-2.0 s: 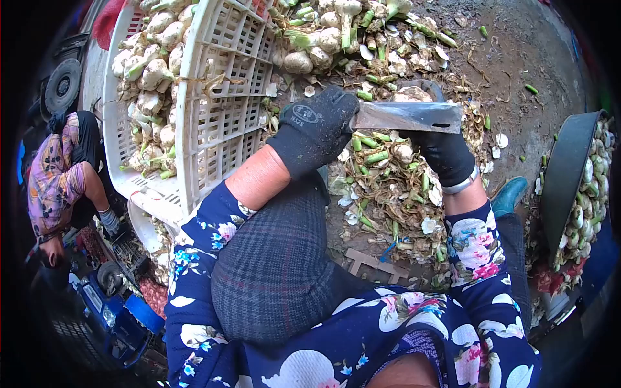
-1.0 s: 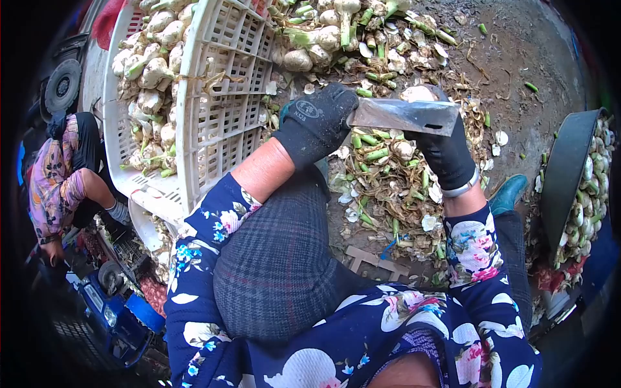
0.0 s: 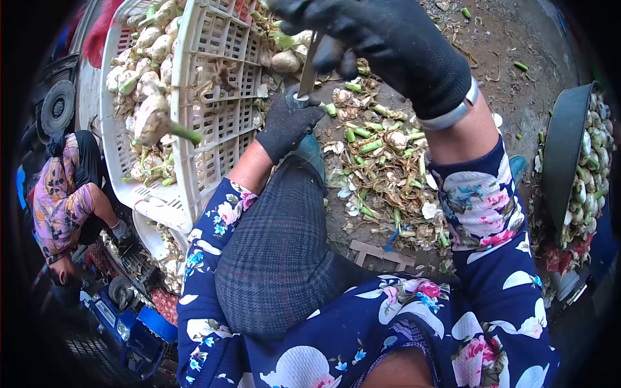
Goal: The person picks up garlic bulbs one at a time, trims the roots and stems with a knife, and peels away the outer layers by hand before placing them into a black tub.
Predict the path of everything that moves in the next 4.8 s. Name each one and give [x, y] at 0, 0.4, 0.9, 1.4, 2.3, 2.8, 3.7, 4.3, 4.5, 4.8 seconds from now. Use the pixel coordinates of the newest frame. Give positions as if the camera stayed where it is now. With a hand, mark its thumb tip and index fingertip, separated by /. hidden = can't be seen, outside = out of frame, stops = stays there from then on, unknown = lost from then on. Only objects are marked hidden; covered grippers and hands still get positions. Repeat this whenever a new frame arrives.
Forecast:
steel cleaver knife: [310, 66] [326, 73] [380, 89] [387, 96] [338, 57] [357, 70] [392, 98] [336, 73] [317, 43] [342, 38]
small garlic bulb: hidden [423, 117] [393, 74] [395, 75] [416, 58] [154, 96] hidden hidden hidden hidden
garlic bulb with green stem: hidden hidden hidden hidden hidden hidden [404, 76] [402, 83] [412, 38] [407, 28]
left hand: [327, 110]/[320, 101] [325, 124]/[318, 114] [341, 116]/[337, 103] [331, 110]/[333, 93] [341, 116]/[332, 97] [329, 118]/[317, 101] [340, 114]/[343, 95] [305, 99]/[299, 87] [333, 111]/[325, 99] [340, 87]/[333, 74]
right hand: [296, 37]/[292, 5] [436, 125]/[428, 112] [391, 94]/[382, 83] [390, 107]/[397, 71] [421, 56]/[415, 46] [307, 107]/[283, 60] [395, 110]/[399, 78] [384, 99]/[394, 74] [411, 51]/[406, 29] [419, 25]/[390, 24]

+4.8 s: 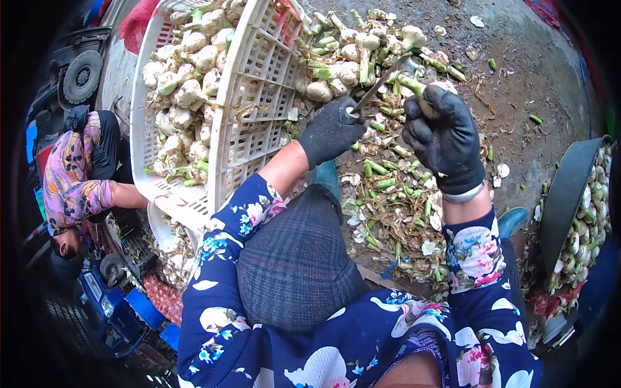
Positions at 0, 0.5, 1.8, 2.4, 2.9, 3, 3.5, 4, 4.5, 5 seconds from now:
steel cleaver knife: [378, 85] [319, 69] [362, 93] [367, 79] [315, 63] [312, 61] [377, 73] [352, 77] [402, 96] [420, 106]
garlic bulb with thick stem: [367, 42] [366, 41] [418, 105] [420, 76] hidden hidden hidden hidden hidden hidden
large garlic bulb: [346, 73] [346, 73] [346, 73] [346, 73] [346, 73] [345, 74] [388, 76] [420, 73] [406, 74] [417, 85]
left hand: [369, 131]/[365, 118] [337, 117]/[329, 110] [336, 111]/[337, 98] [360, 123]/[355, 113] [337, 108]/[330, 103] [336, 108]/[329, 102] [358, 108]/[352, 100] [351, 122]/[344, 112] [354, 112]/[355, 97] [363, 117]/[369, 98]
right hand: [449, 96]/[426, 91] [367, 46]/[387, 31] [413, 119]/[408, 90] [431, 76]/[410, 58] [356, 73]/[369, 60] [344, 86]/[361, 64] [380, 87]/[383, 68] [417, 84]/[421, 57] [403, 102]/[404, 64] [410, 116]/[421, 78]

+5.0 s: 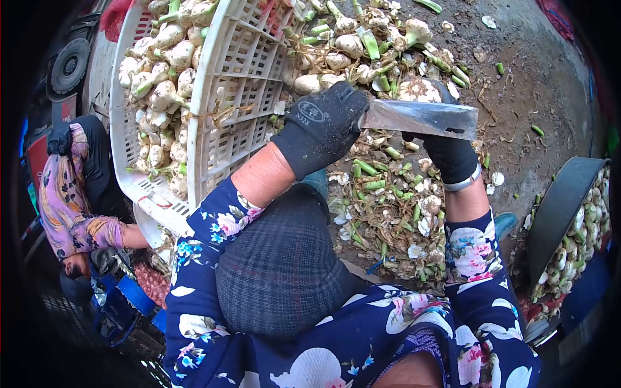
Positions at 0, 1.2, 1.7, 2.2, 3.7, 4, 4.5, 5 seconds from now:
steel cleaver knife: [419, 118] [365, 89] [311, 71] [313, 71] [356, 74] [325, 73] [329, 81] [398, 101]
large garlic bulb: [419, 93] [421, 116] [123, 81] hidden hidden hidden hidden hidden
garlic bulb with dry stem: [332, 81] [332, 81] [332, 81] [358, 98] [425, 81] [172, 80] hidden hidden
small white garlic bulb: hidden hidden hidden hidden hidden hidden [433, 86] [416, 86]
left hand: [354, 126]/[363, 105] [333, 118]/[330, 111] [314, 119]/[308, 111] [322, 122]/[314, 110] [348, 125]/[347, 112] [332, 127]/[326, 117] [329, 132]/[324, 119] [352, 127]/[354, 111]
right hand: [407, 126]/[423, 83] [404, 139]/[412, 102] [388, 38]/[381, 33] [360, 110]/[362, 85] [430, 91]/[424, 55] [415, 42]/[397, 17] [439, 99]/[437, 77] [408, 108]/[404, 94]

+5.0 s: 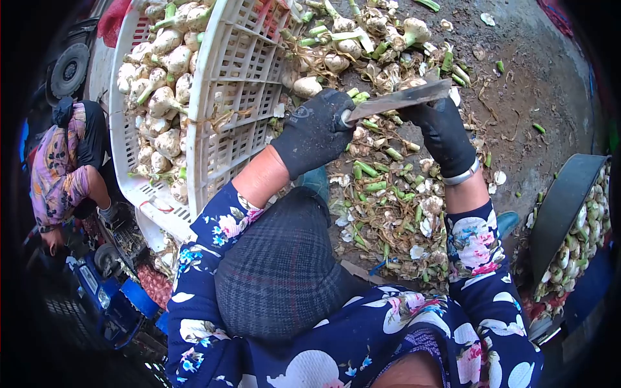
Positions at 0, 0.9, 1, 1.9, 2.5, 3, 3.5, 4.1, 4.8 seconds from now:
steel cleaver knife: [397, 101] [347, 68] [350, 66] [271, 81] [293, 71] [391, 101] [413, 126] [394, 102] [355, 73]
small white garlic bulb: [415, 85] [431, 82] [429, 80] hidden hidden hidden hidden hidden hidden
large garlic bulb with pale stem: hidden hidden hidden hidden [417, 120] [411, 96] [410, 101] [421, 107] [440, 98]
left hand: [351, 128]/[353, 112] [352, 130]/[344, 112] [356, 128]/[347, 112] [305, 129]/[303, 125] [316, 126]/[307, 113] [346, 128]/[347, 107] [348, 136]/[357, 114] [348, 126]/[347, 112] [348, 127]/[343, 110]
right hand: [407, 108]/[403, 94] [429, 97]/[427, 65] [436, 96]/[426, 60] [367, 46]/[363, 39] [386, 155]/[379, 133] [408, 118]/[404, 80] [398, 131]/[408, 92] [405, 129]/[415, 93] [434, 123]/[438, 79]

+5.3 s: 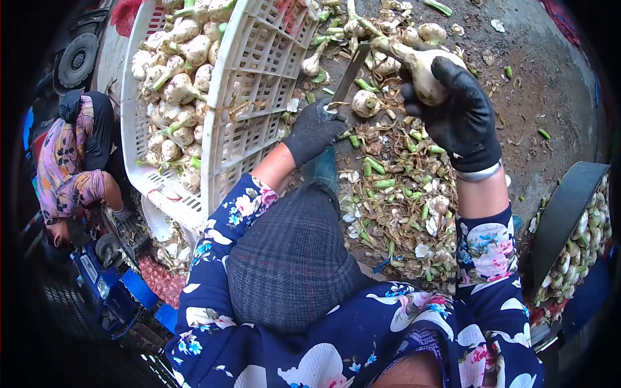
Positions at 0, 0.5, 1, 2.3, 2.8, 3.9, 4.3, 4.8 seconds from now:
steel cleaver knife: [349, 75] [335, 79] [400, 101] [365, 55] hidden [427, 120] [391, 91] [379, 69]
round garlic bulb with dry stem: [365, 103] [367, 111] [410, 85] [439, 96] [184, 45] hidden hidden hidden
garlic bulb with long dry stem: hidden hidden hidden hidden hidden [435, 99] [431, 123] [456, 96]
left hand: [349, 127]/[348, 110] [341, 127]/[336, 117] [354, 118]/[354, 106] [368, 121]/[364, 109] [351, 123]/[346, 114] [369, 127]/[377, 105] [345, 114]/[347, 102] [376, 135]/[371, 114]
right hand: [439, 80]/[416, 52] [369, 125]/[367, 104] [410, 110]/[408, 79] [450, 89]/[441, 75] [358, 89]/[366, 61] [424, 126]/[428, 97] [418, 147]/[423, 107] [444, 106]/[451, 83]

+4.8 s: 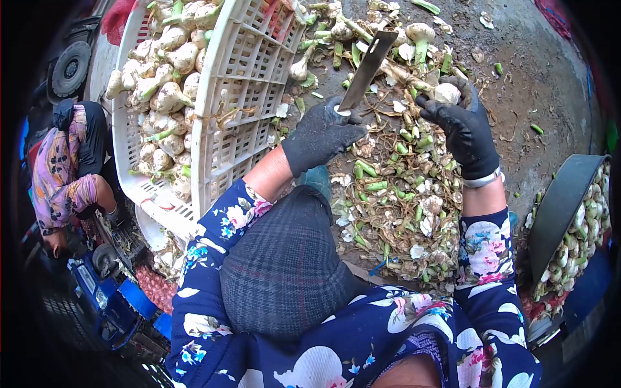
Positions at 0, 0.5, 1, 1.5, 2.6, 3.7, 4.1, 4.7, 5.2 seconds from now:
steel cleaver knife: [367, 71] [333, 93] [339, 66] [410, 104] [359, 56] [347, 65] [399, 99] [365, 88] [348, 93]
garlic bulb with long dry stem: [445, 95] [178, 101] hidden hidden hidden hidden hidden hidden hidden
garlic bulb with long green stem: [420, 33] [420, 33] [429, 33] [416, 82] [435, 91] hidden hidden hidden hidden
garlic bulb with brown stem: [398, 36] [398, 36] [398, 36] [398, 36] [398, 36] [422, 49] [410, 81] [411, 106] [422, 98]
left hand: [365, 138]/[360, 116] [345, 127]/[339, 120] [342, 115]/[332, 101] [360, 120]/[358, 103] [364, 119]/[356, 107] [345, 115]/[337, 102] [351, 114]/[351, 97] [339, 121]/[333, 114] [333, 126]/[329, 113]
right hand: [434, 105]/[440, 82] [377, 33]/[379, 20] [431, 35]/[430, 23] [412, 112]/[406, 85] [439, 96]/[429, 77] [422, 58]/[414, 48] [406, 100]/[401, 100] [403, 130]/[396, 97] [415, 113]/[416, 85]

